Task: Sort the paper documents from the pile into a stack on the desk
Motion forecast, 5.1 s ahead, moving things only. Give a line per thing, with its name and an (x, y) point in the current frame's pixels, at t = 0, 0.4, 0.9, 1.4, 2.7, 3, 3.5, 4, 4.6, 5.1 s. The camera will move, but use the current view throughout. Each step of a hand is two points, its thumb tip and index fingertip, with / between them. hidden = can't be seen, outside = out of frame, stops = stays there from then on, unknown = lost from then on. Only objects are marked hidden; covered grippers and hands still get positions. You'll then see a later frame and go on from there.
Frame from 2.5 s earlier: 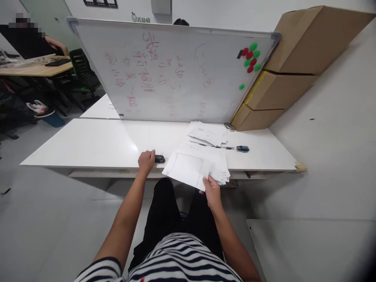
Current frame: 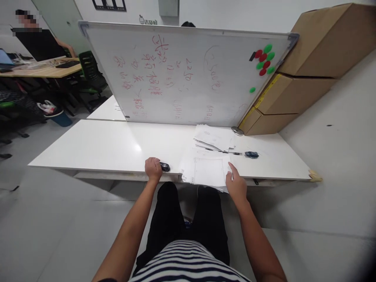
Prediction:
right hand: (230, 173)/(230, 164) (222, 177)/(222, 172) (210, 144)/(210, 138) (207, 148)/(208, 144) unknown

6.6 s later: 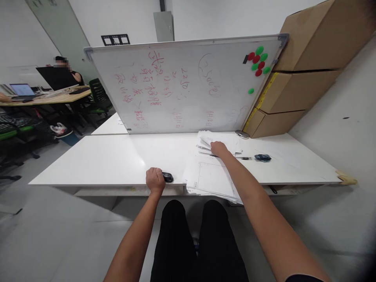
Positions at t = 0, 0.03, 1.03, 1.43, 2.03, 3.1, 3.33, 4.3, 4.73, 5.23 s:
paper sheets with blank back: (213, 140) (213, 141) (211, 155) (205, 160) (208, 164) (223, 165) (284, 169) (258, 168) (220, 154) (222, 167)
single white paper sheet: hidden hidden hidden hidden hidden (190, 144) (192, 128) (222, 139) stops
left hand: (158, 170)/(162, 173) (158, 170)/(162, 173) (169, 163)/(172, 158) (188, 162)/(187, 159) (185, 162)/(183, 168) (181, 156)/(181, 164) (183, 133)/(184, 142) (231, 167)/(228, 152) (208, 156)/(202, 150) (214, 165)/(213, 167)
right hand: (213, 149)/(213, 148) (213, 149)/(213, 148) (241, 165)/(240, 171) (233, 169)/(227, 165) (234, 175)/(225, 169) (257, 171)/(261, 186) (312, 185)/(313, 202) (278, 187)/(270, 193) (227, 167)/(233, 159) (226, 177)/(230, 171)

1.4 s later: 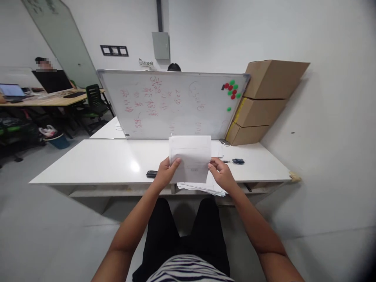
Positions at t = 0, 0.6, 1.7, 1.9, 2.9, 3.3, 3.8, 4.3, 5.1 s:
paper sheets with blank back: (190, 159) (192, 161) (203, 163) (243, 166) (226, 165) (202, 156) (204, 166) (192, 167) (179, 188)
single white paper sheet: hidden hidden (180, 148) (182, 136) (202, 145) stops
left hand: (179, 159)/(178, 159) (176, 159)/(175, 164) (174, 156)/(174, 163) (176, 140)/(176, 146) (208, 164)/(208, 154) (193, 157)/(190, 153) (198, 164)/(198, 166) (183, 171)/(184, 169) (158, 177)/(159, 170)
right hand: (208, 165)/(205, 162) (207, 168)/(204, 165) (224, 167)/(227, 177) (257, 175)/(258, 186) (238, 178)/(235, 183) (206, 165)/(211, 160) (207, 173)/(211, 170) (202, 188)/(199, 190) (192, 196)/(189, 199)

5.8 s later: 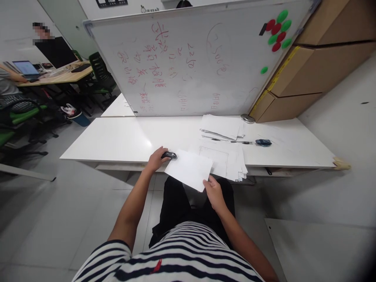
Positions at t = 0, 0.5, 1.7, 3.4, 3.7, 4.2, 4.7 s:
paper sheets with blank back: (189, 168) (185, 171) (196, 165) (215, 166) (214, 166) (215, 158) (215, 159)
left hand: (169, 158)/(169, 151) (173, 156)/(172, 152) (170, 145)/(168, 151) stops
right hand: (203, 179)/(201, 174) (200, 181)/(197, 177) (213, 176)/(209, 176) (235, 178)/(234, 172) (234, 175)/(235, 169) (232, 161)/(239, 152) (221, 134)/(222, 129)

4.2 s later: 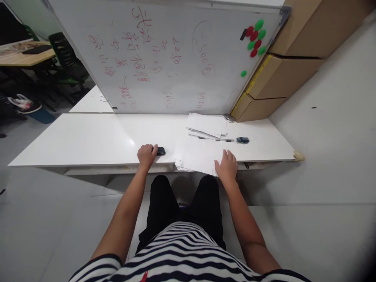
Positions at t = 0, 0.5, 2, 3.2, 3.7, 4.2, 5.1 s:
paper sheets with lines of text: hidden hidden (205, 123) (204, 123) (205, 124) (207, 114) (199, 155)
left hand: (155, 146)/(153, 152) (155, 145)/(153, 151) (155, 145)/(153, 151) (155, 145)/(153, 150) (155, 145)/(153, 150) (154, 145)/(153, 146) (185, 149)/(181, 149)
right hand: (217, 159)/(223, 150) (207, 133)/(207, 128) (206, 132)/(208, 134) (206, 133)/(207, 134) (209, 134)/(207, 134) (210, 129)/(208, 131) (214, 155)/(212, 147)

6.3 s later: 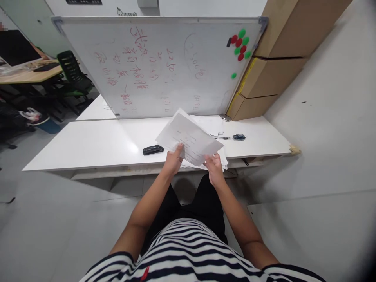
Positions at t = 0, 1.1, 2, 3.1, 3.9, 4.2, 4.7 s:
paper sheets with lines of text: (189, 139) (180, 165) (173, 168) (174, 168) (203, 163) (203, 154) (199, 152)
left hand: (182, 144)/(181, 136) (158, 154)/(156, 150) (159, 153)/(158, 151) (154, 135)/(155, 141) stops
right hand: (206, 155)/(208, 148) (191, 169)/(191, 172) (184, 172)/(183, 174) (185, 174)/(184, 174) (215, 172)/(213, 171) (215, 162)/(213, 162) (206, 153)/(214, 143)

